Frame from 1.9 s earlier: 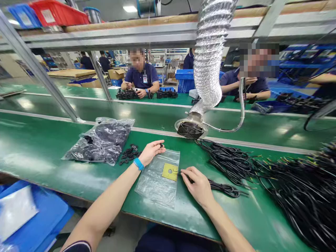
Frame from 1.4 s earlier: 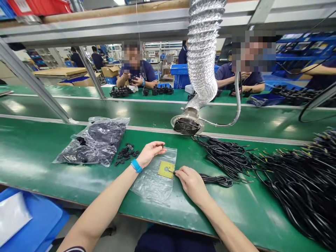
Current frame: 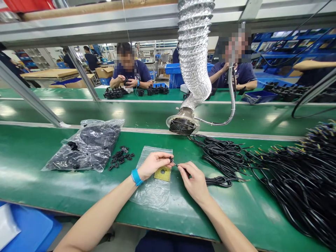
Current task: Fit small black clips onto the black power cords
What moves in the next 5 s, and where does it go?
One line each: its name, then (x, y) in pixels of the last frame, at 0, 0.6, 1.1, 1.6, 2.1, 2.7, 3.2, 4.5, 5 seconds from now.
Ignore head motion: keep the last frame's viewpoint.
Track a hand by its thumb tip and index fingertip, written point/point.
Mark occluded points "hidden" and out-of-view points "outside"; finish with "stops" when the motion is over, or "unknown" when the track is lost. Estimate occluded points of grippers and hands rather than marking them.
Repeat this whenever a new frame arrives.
black bundled power cord: (214, 181) (215, 181) (216, 181) (217, 179) (220, 184) (214, 196) (216, 189) stops
black bundled power cord: hidden hidden hidden hidden hidden hidden (216, 153) (205, 175) (207, 170)
small black clip: (172, 160) (175, 165) (179, 169) (179, 171) (181, 178) (178, 205) stops
left hand: (172, 160)/(173, 157) (176, 166)/(177, 163) (179, 168)/(184, 168) (181, 171)/(182, 170) (183, 181)/(185, 179) (154, 146)/(153, 150) (133, 151)/(132, 152) (155, 145)/(154, 143) (167, 156)/(170, 152)
right hand: (180, 167)/(175, 167) (180, 166)/(176, 168) (180, 165)/(178, 175) (181, 170)/(179, 178) (184, 179)/(182, 188) (181, 205)/(182, 202) (203, 159)/(202, 155) (173, 173)/(170, 180) (180, 160)/(176, 161)

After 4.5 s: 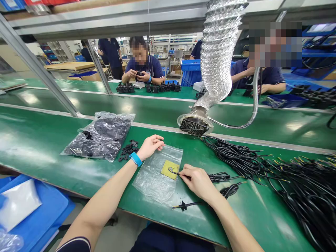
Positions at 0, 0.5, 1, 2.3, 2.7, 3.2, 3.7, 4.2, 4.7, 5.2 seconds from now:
small black clip: hidden (177, 153) (178, 154) (183, 160) (187, 165) (185, 164) (186, 164) (185, 163) (189, 166) (188, 166)
left hand: (166, 142)/(163, 140) (177, 154)/(180, 151) (178, 153)/(182, 151) (184, 164)/(187, 159) (186, 166)/(189, 160) (184, 167)/(192, 156) (189, 165)/(189, 166) (190, 167)/(188, 165) (192, 170)/(191, 167) (190, 170)/(190, 167)
right hand: (181, 172)/(178, 179) (192, 160)/(187, 161) (191, 160)/(187, 162) (189, 163)/(185, 163) (188, 165)/(186, 168) (187, 163)/(185, 173) (188, 161)/(189, 174) (188, 163)/(188, 174) (191, 164)/(193, 174) (190, 165)/(190, 175)

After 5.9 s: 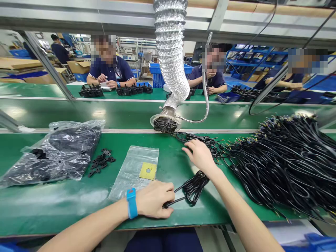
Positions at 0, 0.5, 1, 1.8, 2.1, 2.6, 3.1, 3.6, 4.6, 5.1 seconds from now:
black bundled power cord: (192, 183) (195, 174) stops
black bundled power cord: (202, 143) (199, 143) (180, 163) (181, 163) (182, 161) (183, 161) (183, 160) (182, 161) (185, 162) (186, 161)
small black clip: (164, 186) (166, 203) stops
small black clip: hidden hidden hidden (137, 147) (148, 154) (152, 159) stops
left hand: (171, 212)/(168, 202) (163, 179)/(157, 174) (112, 157)/(114, 158) (137, 149)/(140, 145) (149, 154)/(152, 150) (152, 158)/(156, 154) (151, 157)/(155, 153) (154, 159)/(157, 154) (155, 164)/(157, 160) (154, 161)/(157, 157)
right hand: (182, 148)/(184, 148) (180, 141)/(180, 142) (155, 173)/(156, 172) (155, 169)/(155, 174) (160, 160)/(158, 165) (160, 158)/(159, 162) (159, 159)/(158, 163) (158, 161)/(157, 167) stops

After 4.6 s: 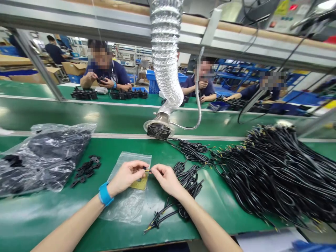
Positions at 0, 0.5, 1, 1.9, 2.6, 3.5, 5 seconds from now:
black bundled power cord: (177, 170) (178, 170) (175, 169) (173, 169) (172, 170) (173, 169) (170, 181)
small black clip: (144, 168) (145, 167) (148, 171) (148, 174) (150, 174) (151, 173) (157, 207)
left hand: (146, 172)/(149, 168) (146, 169)/(149, 165) (147, 172)/(154, 165) (149, 176)/(149, 173) (150, 175)/(154, 174) (149, 174)/(153, 161) (158, 208)/(163, 197)
right hand: (151, 168)/(151, 176) (152, 168)/(150, 175) (150, 170)/(148, 173) (150, 174)/(152, 184) (149, 173)/(152, 184) (152, 173)/(151, 180) (183, 161)/(181, 169)

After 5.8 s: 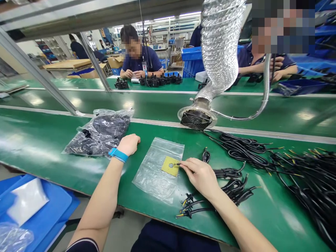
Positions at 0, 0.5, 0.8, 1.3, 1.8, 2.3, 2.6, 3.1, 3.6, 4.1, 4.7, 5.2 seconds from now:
black bundled power cord: (225, 174) (224, 173) (225, 172) (227, 174) (227, 173) (226, 173) (226, 173) (227, 173) (226, 173) (231, 176) (231, 176) (227, 175)
small black clip: hidden hidden hidden (152, 136) (179, 154) (178, 151) (178, 152) (177, 152) (180, 158) (186, 161) (188, 157) (184, 159)
left hand: (134, 144)/(138, 144) (136, 143)/(137, 142) (148, 142)/(149, 142) (154, 138)/(156, 136) (183, 157)/(182, 150) (179, 152)/(181, 147) (179, 152)/(181, 148) (179, 152)/(181, 148) (182, 161)/(182, 152) (186, 162)/(187, 160) (188, 159)/(190, 156) (188, 163)/(185, 158)
right hand: (182, 163)/(178, 163) (182, 167)/(181, 171) (187, 159)/(183, 162) (188, 158)/(185, 159) (187, 159)/(185, 160) (187, 159)/(185, 160) (188, 159)/(185, 160) (188, 158)/(185, 160) (187, 160)/(183, 162) (189, 159)/(186, 168) (191, 157)/(186, 163) (188, 160)/(186, 166)

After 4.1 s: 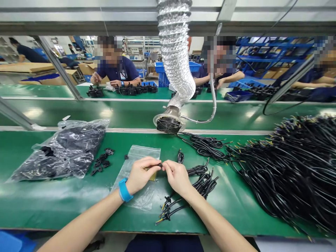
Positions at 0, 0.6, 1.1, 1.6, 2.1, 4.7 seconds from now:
black bundled power cord: (196, 171) (196, 171) (193, 171) (194, 169) (191, 168) (194, 214)
small black clip: (161, 165) (162, 161) (159, 163) (159, 162) (160, 166) (164, 218)
left hand: (161, 166)/(162, 164) (161, 163)/(164, 160) (162, 166)/(160, 162) (160, 164)/(159, 160) (162, 168)/(162, 167) (121, 159)/(128, 152)
right hand: (164, 162)/(162, 172) (165, 160)/(162, 167) (163, 164)/(162, 169) (163, 162)/(161, 164) (163, 165)/(163, 173) (159, 164)/(157, 166)

